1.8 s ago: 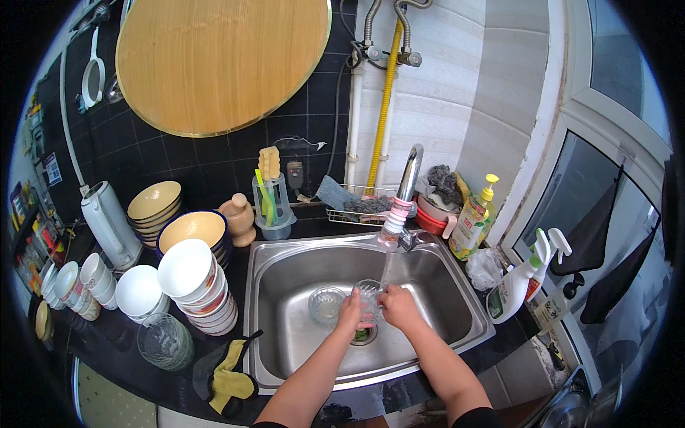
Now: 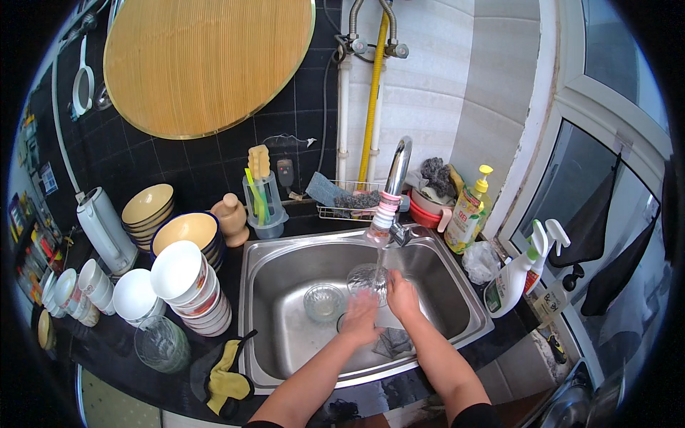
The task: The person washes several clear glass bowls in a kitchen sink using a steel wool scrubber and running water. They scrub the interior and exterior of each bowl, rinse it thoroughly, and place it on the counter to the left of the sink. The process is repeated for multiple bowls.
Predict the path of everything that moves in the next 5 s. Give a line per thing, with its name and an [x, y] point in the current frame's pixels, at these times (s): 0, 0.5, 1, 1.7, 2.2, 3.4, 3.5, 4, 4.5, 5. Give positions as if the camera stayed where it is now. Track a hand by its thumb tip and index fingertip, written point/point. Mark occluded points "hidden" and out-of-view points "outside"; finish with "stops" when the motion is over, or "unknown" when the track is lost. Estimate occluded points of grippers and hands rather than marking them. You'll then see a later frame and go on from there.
clear patterned glass bowl: [368, 284] [377, 290] [374, 287] [373, 292] [358, 273] [375, 269] [358, 284] [355, 281] [370, 304] [369, 285]
left hand: [383, 326]/[376, 294] [377, 314]/[374, 310] [368, 291]/[370, 296] [370, 292]/[372, 295] [341, 280]/[350, 285] [356, 283]/[347, 280] [356, 281]/[341, 278] [350, 299]/[342, 283] [351, 295]/[362, 313] [366, 292]/[349, 284]
right hand: [389, 280]/[391, 274] [393, 287]/[391, 295] [378, 276]/[383, 269] [372, 273]/[378, 261] [379, 272]/[372, 275] [379, 277]/[376, 268] [369, 292]/[365, 282] [389, 284]/[380, 275] [386, 299]/[384, 305] [378, 289]/[372, 291]

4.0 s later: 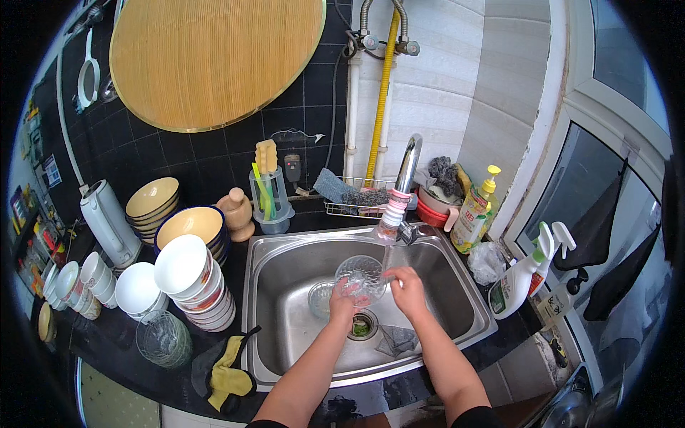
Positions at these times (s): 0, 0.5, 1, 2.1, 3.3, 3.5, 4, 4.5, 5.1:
clear patterned glass bowl: [361, 279] [375, 303] [375, 283] [319, 284] [164, 318] [172, 317] [160, 334] stops
left hand: [355, 297]/[348, 281] [357, 293]/[366, 312] [372, 291]/[355, 281] [279, 308]/[285, 274] [146, 317]/[145, 317] [152, 315]/[150, 313] [138, 312]/[136, 311] [309, 321]/[305, 317] [325, 323]/[324, 323]
right hand: [395, 283]/[386, 274] [391, 298]/[389, 304] [384, 288]/[378, 289] [343, 289]/[341, 280] [297, 307]/[294, 305] [318, 304]/[313, 301] [349, 300]/[344, 298] [391, 291]/[388, 287] [378, 307]/[379, 299]

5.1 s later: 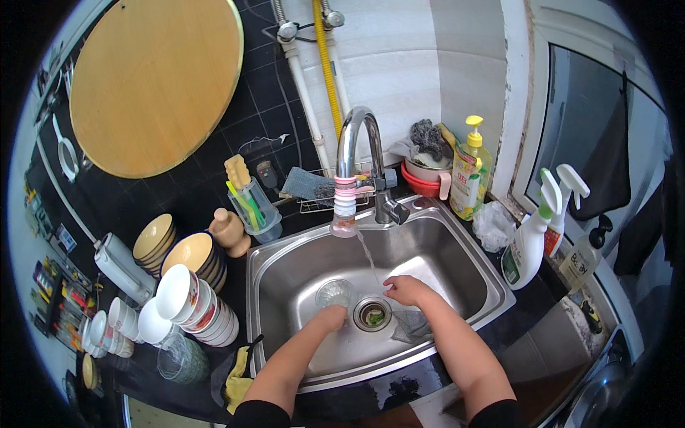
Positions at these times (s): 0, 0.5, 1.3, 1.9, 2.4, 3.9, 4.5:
clear patterned glass bowl: [335, 295] [338, 300] [368, 282] [369, 273] [390, 270] [366, 270] [382, 258]
left hand: [341, 318]/[341, 318] [342, 312]/[340, 313] [364, 310]/[365, 307] [370, 277]/[378, 274] [389, 283]/[397, 280] [353, 265]/[352, 261] [380, 258]/[362, 240]
right hand: [386, 294]/[387, 285] [384, 303]/[386, 292] [381, 281]/[386, 274] [378, 272]/[375, 251] [380, 243]/[378, 248] [385, 254]/[377, 258] [396, 246]/[385, 245]

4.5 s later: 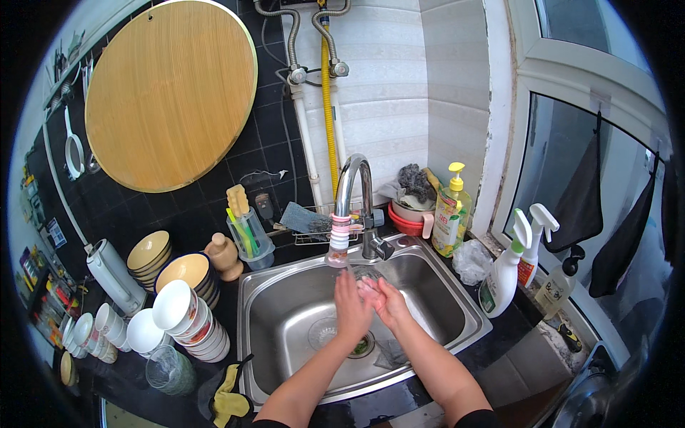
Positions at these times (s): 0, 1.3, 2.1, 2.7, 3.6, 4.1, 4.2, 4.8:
clear patterned glass bowl: [367, 289] [353, 311] [340, 290] [350, 299] [357, 294] [353, 297] [352, 301] [356, 303]
left hand: [366, 289]/[349, 272] [365, 323]/[357, 319] [321, 300]/[329, 298] [343, 302]/[337, 302] [344, 315]/[333, 295] [367, 327]/[357, 303] [381, 335]/[373, 311] [352, 313]/[343, 304]
right hand: [381, 278]/[370, 278] [348, 301]/[344, 292] [357, 297]/[351, 291] [356, 321]/[353, 315] [358, 312]/[378, 292] [374, 294]/[376, 289] [374, 295]/[375, 288] [367, 310]/[372, 314]

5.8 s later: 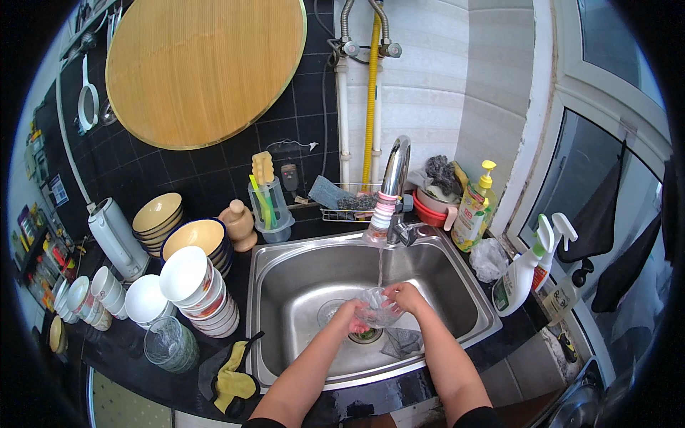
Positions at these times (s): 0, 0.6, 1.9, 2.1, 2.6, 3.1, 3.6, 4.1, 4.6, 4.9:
clear patterned glass bowl: [378, 307] [376, 295] [365, 286] [371, 292] [379, 301] [356, 305] [312, 305] [278, 323] [159, 323] [158, 325]
left hand: [364, 302]/[370, 304] [358, 292]/[357, 279] [350, 298]/[348, 282] [360, 298]/[361, 291] [369, 299]/[365, 297] [332, 316]/[349, 286] [279, 313]/[300, 287] [243, 325]/[241, 289] [141, 310]/[137, 301] [144, 316]/[146, 315]
right hand: [386, 292]/[385, 294] [386, 294]/[382, 295] [385, 279]/[382, 269] [391, 279]/[391, 275] [389, 299]/[390, 307] [364, 301]/[361, 302] [338, 301]/[348, 294] [312, 310]/[321, 311] [200, 331]/[210, 337] [186, 320]/[198, 335]

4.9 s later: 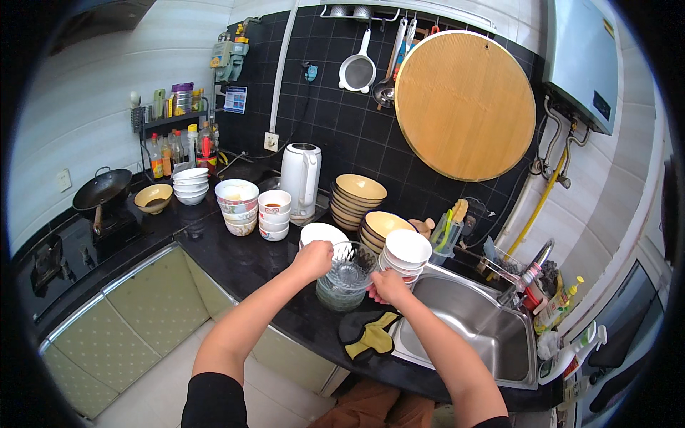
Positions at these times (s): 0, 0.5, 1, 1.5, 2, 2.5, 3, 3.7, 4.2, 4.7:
clear patterned glass bowl: [349, 266] [342, 280] [348, 279] stops
clear patterned glass bowl: [436, 336] [436, 336] [436, 336] [436, 336] [459, 333] [477, 335] [486, 320] [489, 328] [485, 318] [480, 318]
left hand: [332, 253]/[329, 253] [325, 266]/[318, 264] [431, 298]/[429, 297] [417, 345]/[407, 341] [439, 338]/[438, 333] [463, 352]/[470, 343] [473, 331]/[472, 332] [477, 333]/[477, 334] [472, 320]/[474, 321] [469, 314]/[459, 314]
right hand: [373, 276]/[370, 291] [361, 282]/[368, 299] [457, 319]/[453, 327] [468, 344]/[465, 347] [462, 347]/[465, 348] [478, 345]/[473, 349] [478, 322]/[492, 314] [498, 323]/[484, 324] [486, 319]/[482, 323] [494, 318]/[487, 320]

